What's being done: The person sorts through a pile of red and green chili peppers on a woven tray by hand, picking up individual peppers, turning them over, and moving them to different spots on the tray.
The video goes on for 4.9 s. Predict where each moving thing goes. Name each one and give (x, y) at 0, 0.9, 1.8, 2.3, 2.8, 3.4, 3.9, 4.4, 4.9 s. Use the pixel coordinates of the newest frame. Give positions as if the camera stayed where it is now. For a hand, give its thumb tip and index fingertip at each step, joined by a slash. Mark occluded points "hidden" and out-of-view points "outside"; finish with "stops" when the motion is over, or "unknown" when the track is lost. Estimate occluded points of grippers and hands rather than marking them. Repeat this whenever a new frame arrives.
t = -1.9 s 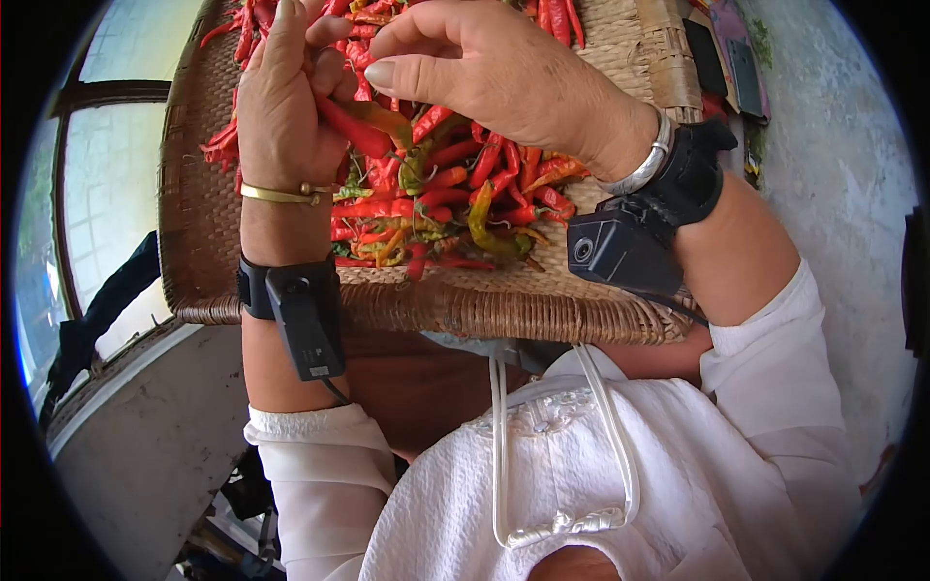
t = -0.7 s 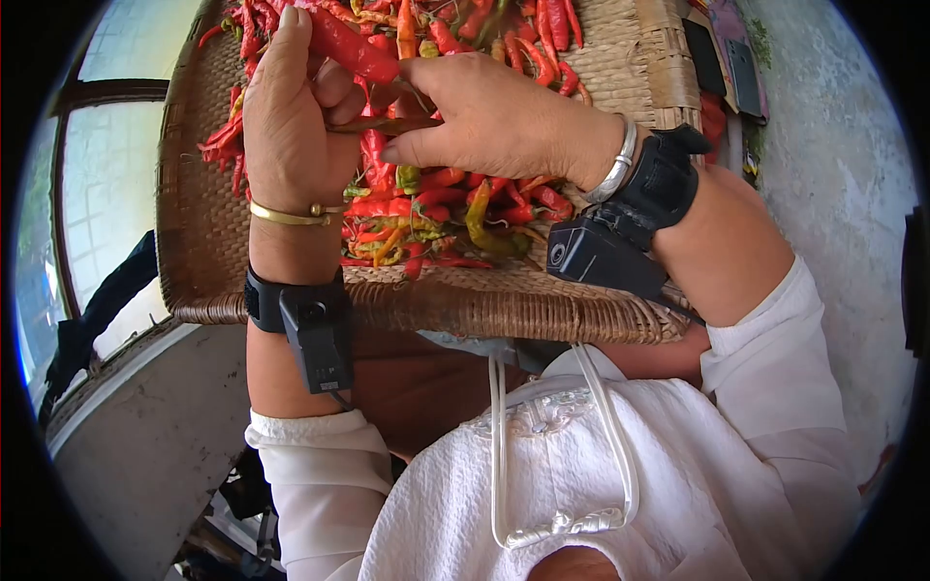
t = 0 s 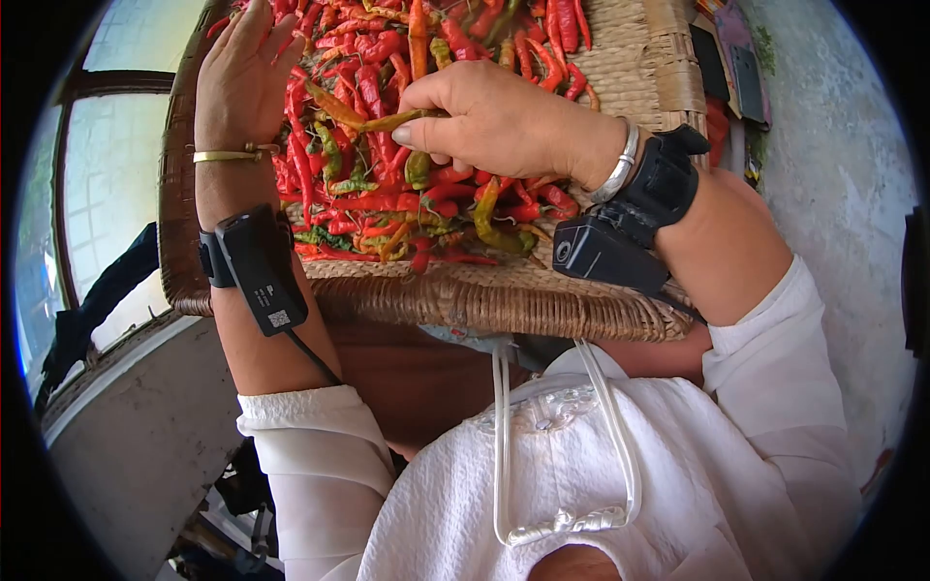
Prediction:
long yellow-green chili pepper: (360, 121) (339, 29) hidden hidden outside stops
curved green chili pepper: (418, 168) (418, 168) (418, 168) (443, 66) (430, 67) outside hidden hidden hidden
long smooth red chili pepper: hidden hidden hidden hidden hidden (374, 62) (392, 49) (398, 35) (406, 60)
left hand: (237, 18)/(263, 6) (295, 21)/(315, 21) (437, 110)/(442, 94) (392, 39)/(406, 38) (419, 32)/(436, 36) (341, 23)/(354, 16) (358, 19)/(388, 26) (404, 29)/(425, 63) (392, 37)/(396, 57)
right hand: (399, 143)/(414, 142) (430, 12)/(448, 80) (476, 141)/(473, 136) (492, 77)/(470, 51) (431, 63)/(448, 53) outside (412, 87)/(440, 88) (434, 65)/(456, 90) (465, 100)/(485, 88)

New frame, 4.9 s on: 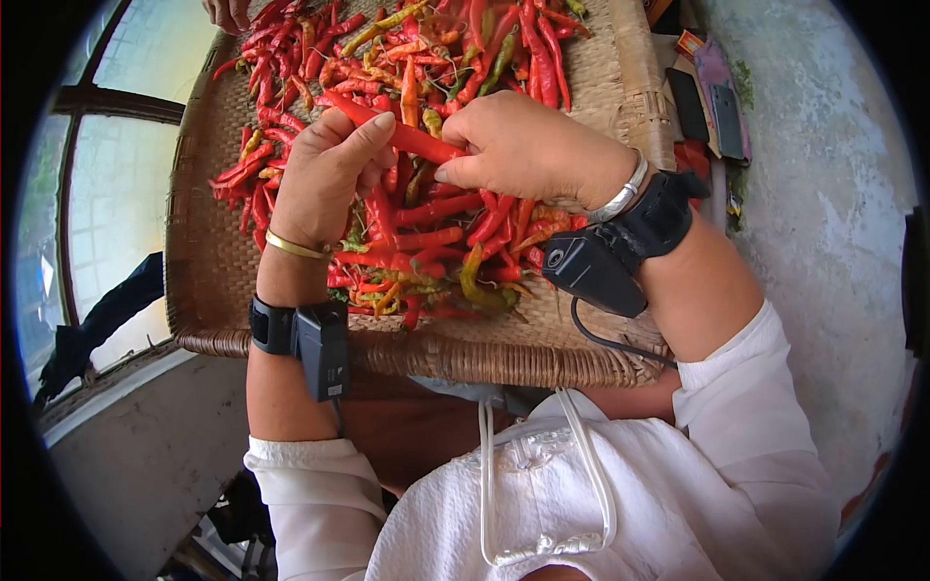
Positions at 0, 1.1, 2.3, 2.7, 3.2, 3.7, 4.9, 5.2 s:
tapered orange-red chili pepper: hidden hidden (406, 171) (395, 158) (431, 104) hidden hidden hidden
left hand: (388, 114)/(391, 132) (424, 151)/(406, 107) (406, 132)/(408, 118) (367, 110)/(378, 92) (445, 193)/(435, 174) (429, 165)/(415, 147) (404, 185)/(384, 165) (410, 193)/(394, 168)
right hand: (452, 174)/(470, 160) (472, 215)/(478, 191) (456, 34)/(460, 32) (410, 175)/(411, 167) (439, 114)/(449, 128) (435, 56)/(437, 85) (456, 197)/(447, 173) (464, 221)/(462, 200)

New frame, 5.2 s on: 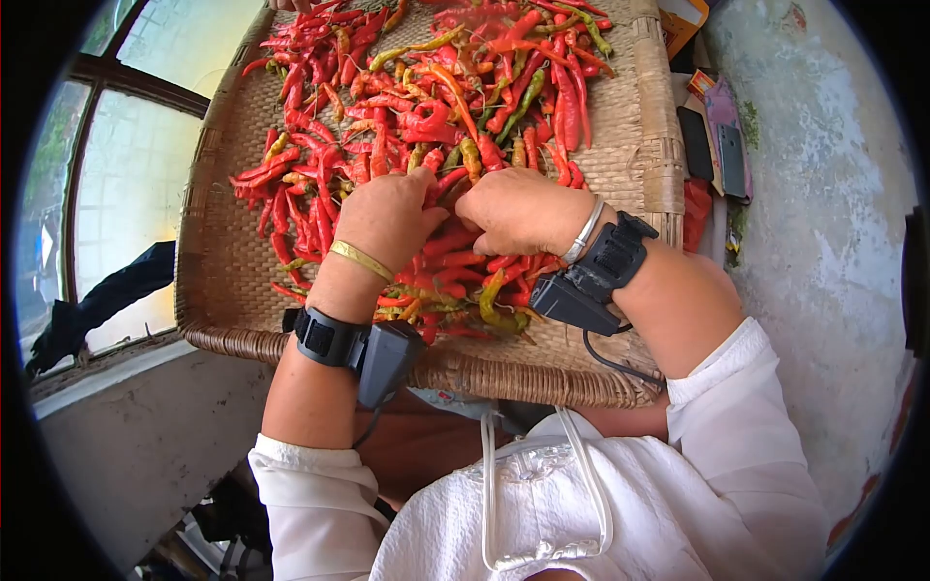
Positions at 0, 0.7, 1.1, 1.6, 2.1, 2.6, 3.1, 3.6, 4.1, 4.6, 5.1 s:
wrinkled red chili pepper: hidden hidden (439, 229) (474, 158) (447, 134) hidden hidden hidden hidden hidden hidden
crinkled bright red chili pepper: hidden hidden hidden hidden hidden hidden hidden (452, 181) (468, 137) hidden hidden
left hand: (436, 214)/(422, 188) (431, 193)/(420, 164) (430, 193)/(416, 163) (432, 177)/(420, 160) (443, 188)/(431, 162) (447, 193)/(431, 172) (437, 186)/(420, 180) (443, 184)/(437, 185) (433, 168)/(426, 167) (439, 206)/(420, 188) (427, 195)/(418, 202)
right hand: (486, 246)/(485, 225) (485, 259)/(483, 241) (460, 226)/(472, 214) (505, 167)/(519, 162) (478, 153)/(491, 153) (513, 37)/(496, 35) (491, 217)/(487, 198) (467, 172)/(475, 150) (491, 141)/(500, 127) (470, 164)/(468, 146) (513, 276)/(518, 255)

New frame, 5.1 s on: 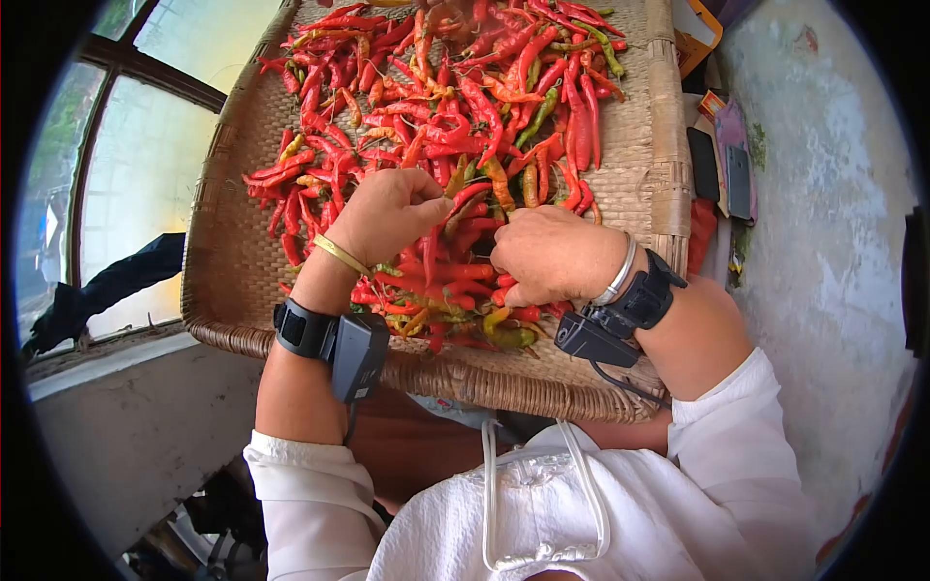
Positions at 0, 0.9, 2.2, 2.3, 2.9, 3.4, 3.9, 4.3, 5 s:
long pointed red chili pepper: hidden hidden (448, 256) (448, 256) (456, 259) (504, 49) hidden hidden hidden
slender red chili pepper: hidden hidden hidden hidden hidden (466, 193) (466, 193) (503, 227) hidden
left hand: (442, 208)/(432, 213) (436, 189)/(428, 173) (429, 182)/(420, 165) (432, 194)/(419, 176) (434, 198)/(418, 182) (438, 196)/(421, 186) (441, 199)/(429, 188) (493, 186)/(487, 171) (460, 212)/(444, 200)
right hand: (520, 291)/(526, 271) (540, 246)/(539, 240) (488, 243)/(487, 223) (484, 252)/(481, 231) (487, 249)/(491, 235) (548, 98)/(556, 94) (492, 179)/(495, 154) (483, 174)/(490, 170) (501, 119)/(499, 113)

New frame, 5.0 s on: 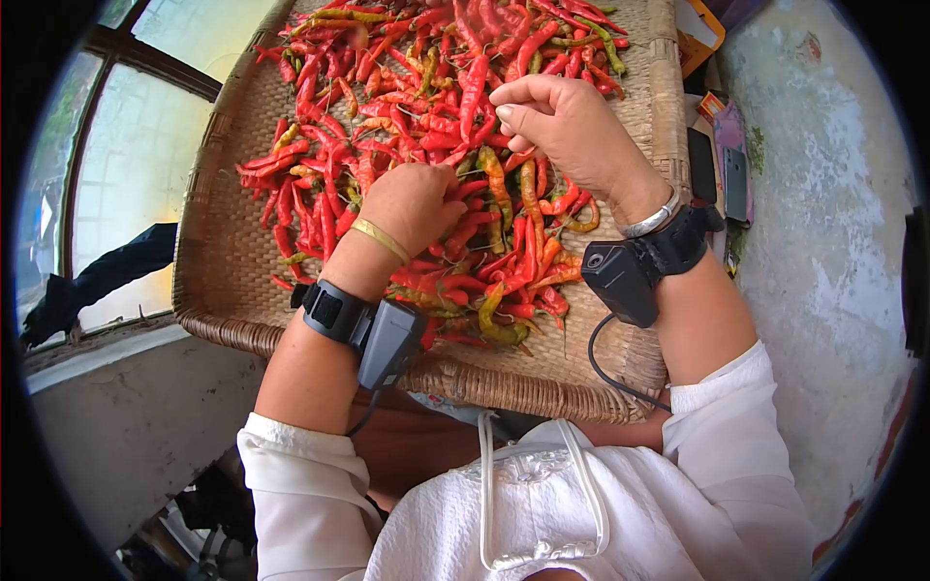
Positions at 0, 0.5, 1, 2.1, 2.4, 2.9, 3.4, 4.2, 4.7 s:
thin red chili pepper: hidden (485, 192) (493, 150) hidden hidden hidden hidden hidden hidden
orange and green chili pepper: (496, 182) (496, 182) (496, 182) (496, 182) (496, 206) (512, 214) (523, 207) (510, 60) (510, 60)
left hand: (456, 206)/(440, 193) (482, 203)/(478, 196) (455, 171)/(454, 166) (470, 201)/(458, 168) (466, 205)/(456, 187) (475, 193)/(467, 204) (453, 203)/(446, 208) (437, 136)/(440, 145) (466, 222)/(463, 196)
right hand: (502, 112)/(500, 105) (480, 183)/(480, 170) (515, 121)/(510, 120) (482, 180)/(495, 164) (486, 178)/(492, 147) (485, 189)/(471, 165) (498, 183)/(487, 164) (476, 191)/(491, 202) (490, 119)/(489, 114)

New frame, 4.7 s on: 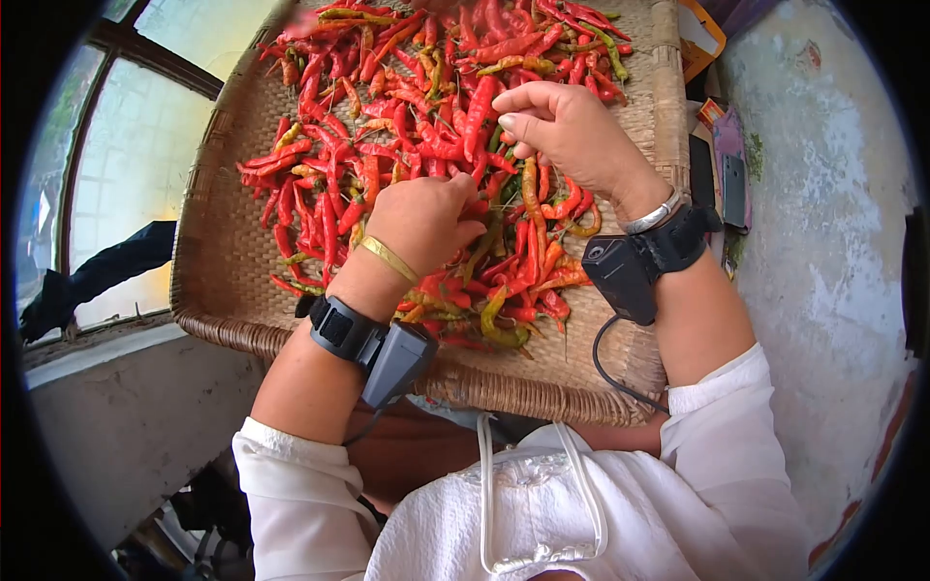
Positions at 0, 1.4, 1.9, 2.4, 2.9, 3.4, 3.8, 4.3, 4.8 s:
slim orange chili pepper: hidden hidden (494, 218) (502, 92) hidden hidden hidden hidden hidden
slender orange-red chili pepper: hidden hidden hidden hidden hidden hidden hidden (512, 206) (496, 195)
left hand: (470, 225)/(468, 199) (379, 75)/(380, 52) (501, 188)/(504, 188) (453, 179)/(452, 174) (463, 254)/(462, 226) (483, 234)/(482, 209) (463, 222)/(472, 184) (478, 222)/(487, 210) (479, 222)/(484, 212)
right hand: (499, 123)/(497, 117) (515, 188)/(519, 185) (490, 161)/(499, 176) (575, 29)/(545, 25) (507, 199)/(505, 184) (517, 214)/(513, 194) (505, 197)/(518, 186) (499, 160)/(469, 140) (491, 172)/(462, 144)

